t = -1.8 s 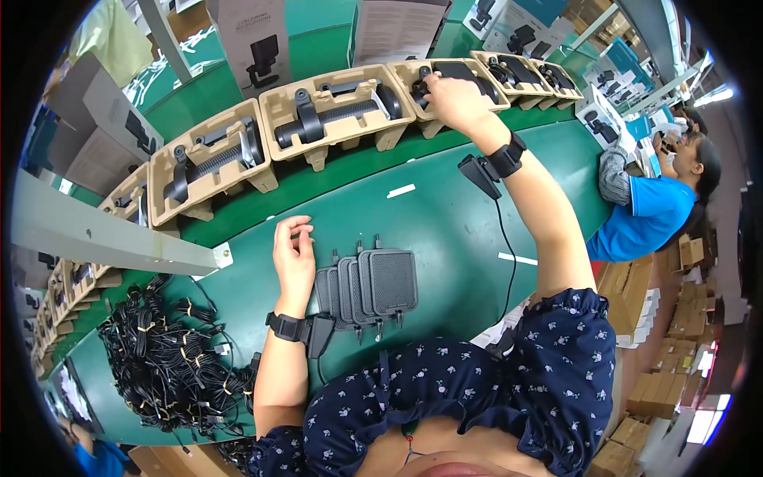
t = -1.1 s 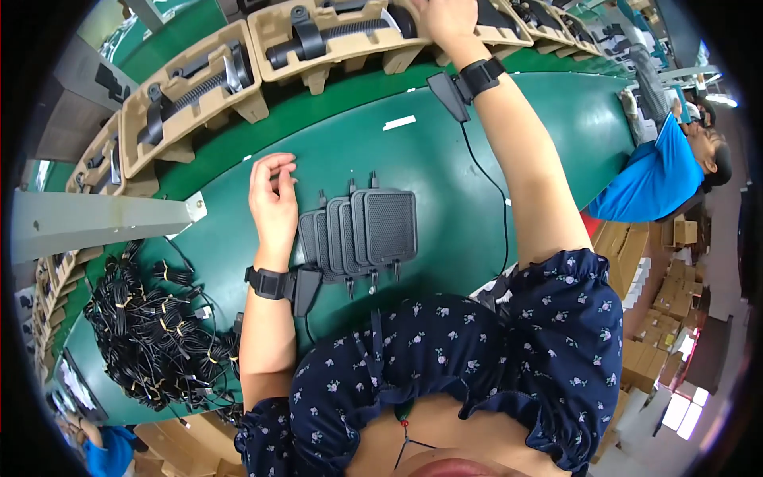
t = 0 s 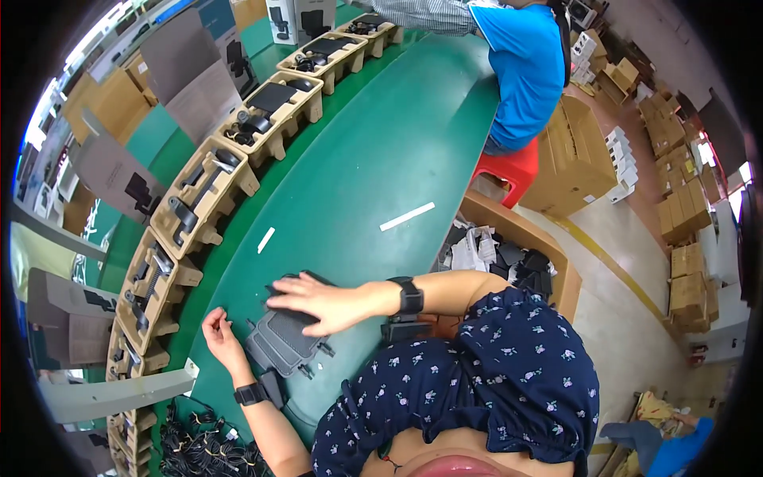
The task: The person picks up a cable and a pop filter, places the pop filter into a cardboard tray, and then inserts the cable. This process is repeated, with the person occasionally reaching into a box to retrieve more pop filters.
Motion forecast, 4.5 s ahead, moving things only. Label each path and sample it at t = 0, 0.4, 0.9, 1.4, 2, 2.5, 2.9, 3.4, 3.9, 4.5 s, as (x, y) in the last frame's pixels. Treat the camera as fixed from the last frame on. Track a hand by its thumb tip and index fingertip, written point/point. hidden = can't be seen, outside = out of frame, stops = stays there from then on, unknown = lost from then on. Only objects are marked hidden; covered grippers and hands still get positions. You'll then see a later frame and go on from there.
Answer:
black square pop filter: (308, 298) (344, 231) (324, 222) (238, 221) (217, 143) (212, 167) (219, 158) stops
black square pop filter: (294, 322) (298, 280) stops
coiled black cable: (201, 408) (201, 408) (201, 408) (201, 408) (201, 408) (201, 408) (195, 439) (184, 417) (195, 303) (179, 205)
left hand: (223, 319)/(220, 312) (246, 324)/(244, 317) (241, 317)/(240, 310) (242, 324)/(241, 317) (246, 328)/(244, 319) (242, 325)/(239, 318) (246, 317)/(244, 316) (251, 315)/(243, 310) (225, 335)/(230, 332) (227, 339)/(224, 328)
right hand: (310, 332)/(273, 299) (353, 220)/(332, 194) (331, 210)/(334, 201) (240, 205)/(243, 196) (202, 135)/(208, 121) (188, 187)/(171, 179) (202, 432)/(192, 423) (195, 420)/(186, 406) (202, 303)/(200, 287) (186, 207)/(184, 189)

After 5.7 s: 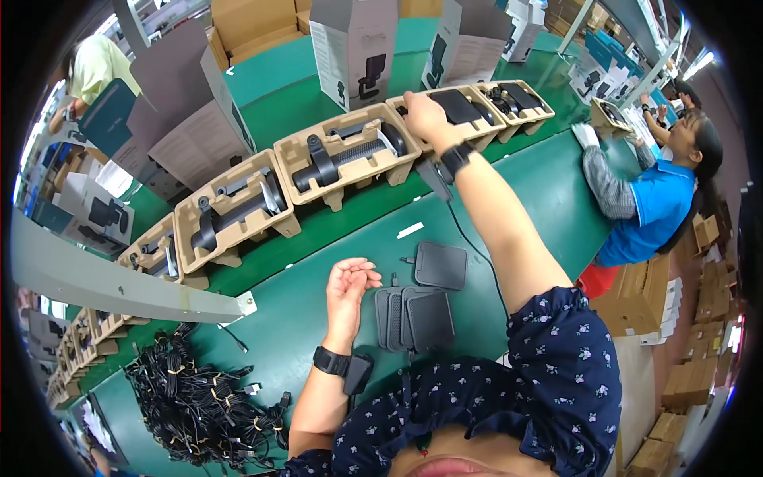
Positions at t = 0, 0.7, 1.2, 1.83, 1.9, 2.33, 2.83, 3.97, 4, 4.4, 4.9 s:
black square pop filter: (440, 265) (426, 271) (357, 261) (353, 124) (359, 126) (361, 136) stops
coiled black cable: (403, 112) (418, 118) stops
coiled black cable: hidden hidden hidden hidden hidden hidden (151, 367) (276, 294) (281, 295) (301, 352) (314, 162)
left hand: (367, 272)/(365, 261) (350, 275)/(350, 263) (344, 281)/(336, 264) (316, 279)/(325, 271) (320, 278)/(328, 271) (335, 270)/(339, 268) (331, 266)/(338, 260) (274, 293)/(289, 278) (279, 297)/(298, 282) (296, 315)/(309, 328) (295, 295)/(298, 287)
right hand: (407, 112)/(410, 99) (429, 283)/(433, 243) (359, 252)/(365, 229) (340, 99)/(337, 95) (346, 97)/(344, 92) (254, 250)/(238, 246) (179, 377)/(177, 373) (288, 309)/(288, 282) (292, 311)/(290, 279) (307, 348)/(278, 322) (335, 151)/(335, 138)

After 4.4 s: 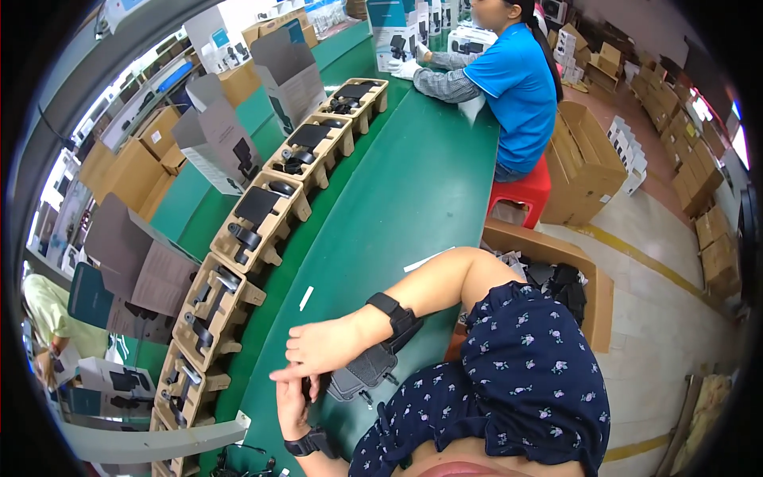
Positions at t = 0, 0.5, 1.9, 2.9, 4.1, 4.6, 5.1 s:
black square pop filter: (372, 361) (372, 361) (372, 361) (335, 363) (224, 259) (229, 254) (229, 254)
black square pop filter: (361, 368) (361, 368) (361, 368) (308, 374) (275, 437) stops
coiled black cable: (305, 384) (230, 244) (232, 245) stops
left hand: (291, 363)/(309, 368) (288, 353)/(287, 346) (288, 372)/(288, 366) (281, 388)/(269, 381) (298, 388)/(290, 380) (294, 400)/(282, 385) (298, 389)/(292, 379)
right hand: (316, 383)/(280, 375) (238, 232)/(234, 222) (234, 233)/(232, 226) (323, 374)/(308, 350) (219, 264)/(212, 240) outside (247, 476)/(243, 473)

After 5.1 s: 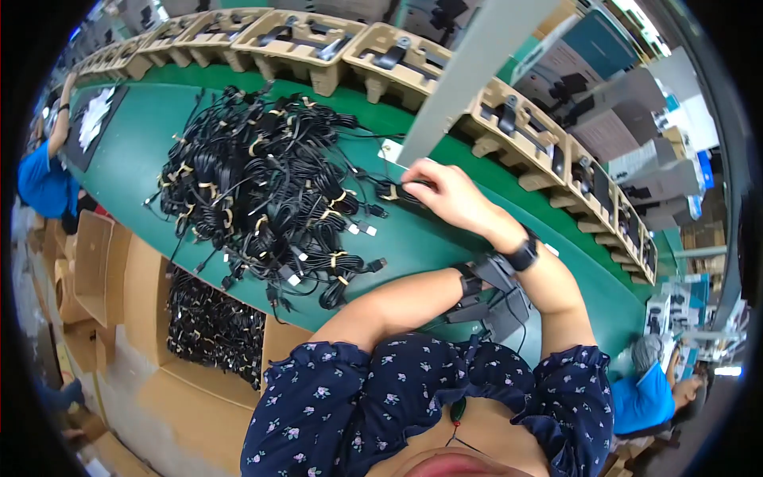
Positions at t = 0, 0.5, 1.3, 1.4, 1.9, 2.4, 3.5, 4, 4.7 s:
coiled black cable: (399, 193) (574, 249) (549, 250) (548, 266) (546, 258) (571, 230) (582, 180) (584, 164) (579, 165)
left hand: (541, 270)/(546, 263) (546, 245)/(549, 244) (550, 246)/(554, 234) (548, 261)/(552, 249) (537, 252)/(536, 245) (542, 253)/(548, 243) (488, 222)/(497, 219) (480, 214)/(489, 214) (472, 207)/(478, 206)
right hand: (431, 186)/(430, 178) (575, 261)/(577, 254) (560, 261)/(549, 267) (567, 256)/(561, 250) (561, 258)/(560, 251) (561, 240)/(572, 228) (592, 166)/(593, 167) (580, 166)/(590, 168) (581, 169)/(580, 170)

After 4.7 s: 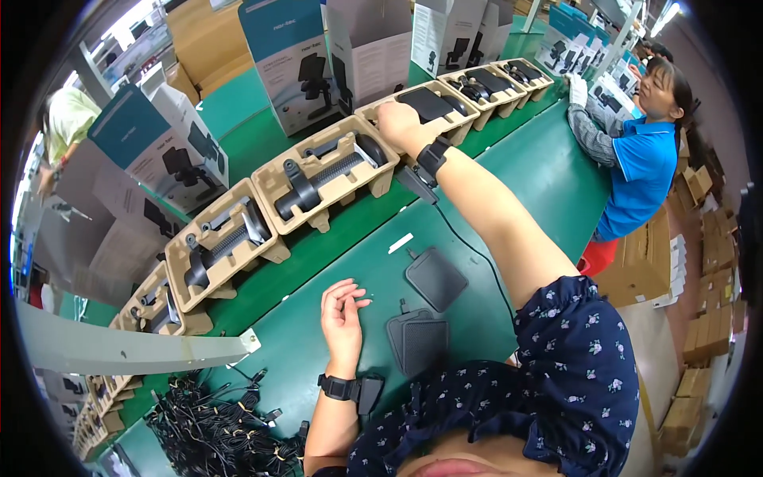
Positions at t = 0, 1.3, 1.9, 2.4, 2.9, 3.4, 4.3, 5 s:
black square pop filter: (436, 279) (361, 307) (343, 142) (342, 149) (355, 140) stops
coiled black cable: (379, 120) (402, 122) stops
coiled black cable: hidden hidden hidden hidden (206, 424) (217, 378) (322, 337) (301, 164)
left hand: (355, 293)/(357, 285) (365, 311)/(363, 300) (340, 314)/(339, 303) (344, 310)/(343, 300) (359, 302)/(355, 292) (349, 299)/(345, 285) (336, 322)/(348, 317) (298, 318)/(308, 304)
right hand: (386, 117)/(388, 118) (384, 300)/(376, 291) (354, 109)/(341, 102) (329, 133)/(320, 116) (228, 413)/(212, 407) (248, 367)/(231, 340) (336, 333)/(303, 311) (314, 162)/(316, 147)

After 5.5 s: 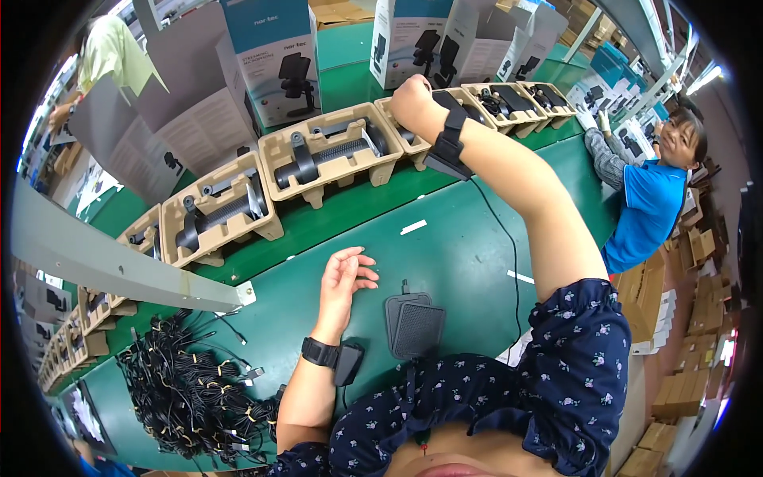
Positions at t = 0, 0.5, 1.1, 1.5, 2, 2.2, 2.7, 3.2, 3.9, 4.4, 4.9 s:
black square pop filter: (418, 330) (418, 330) (418, 330) (418, 330) (404, 302) (402, 314) (355, 285) (334, 133) (327, 143) stops
black square pop filter: (407, 320) (407, 320) (407, 320) (407, 320) (387, 287) (386, 289) (383, 296) (383, 296) (383, 296) (383, 296) hidden
coiled black cable: (404, 129) (388, 113) (395, 111) (404, 123) stops
coiled black cable: hidden hidden hidden hidden hidden hidden hidden hidden (149, 334) (231, 336) (322, 334)
left hand: (357, 258)/(363, 250) (345, 261)/(352, 253) (331, 267)/(341, 259) (321, 267)/(332, 261) (363, 296)/(360, 277) (377, 305)/(367, 283) (352, 288)/(370, 283) (181, 392)/(184, 382) (157, 332)/(147, 324) (235, 345)/(226, 332) (269, 329)/(323, 282)
right hand: (406, 112)/(410, 108) (381, 118)/(392, 110) (395, 118)/(403, 113) (390, 274)/(381, 230) (398, 299)/(404, 255) (398, 288)/(398, 260) (368, 262)/(367, 251) (357, 124)/(370, 120) (401, 240)/(396, 227) (273, 357)/(253, 314) (322, 340)/(315, 355)

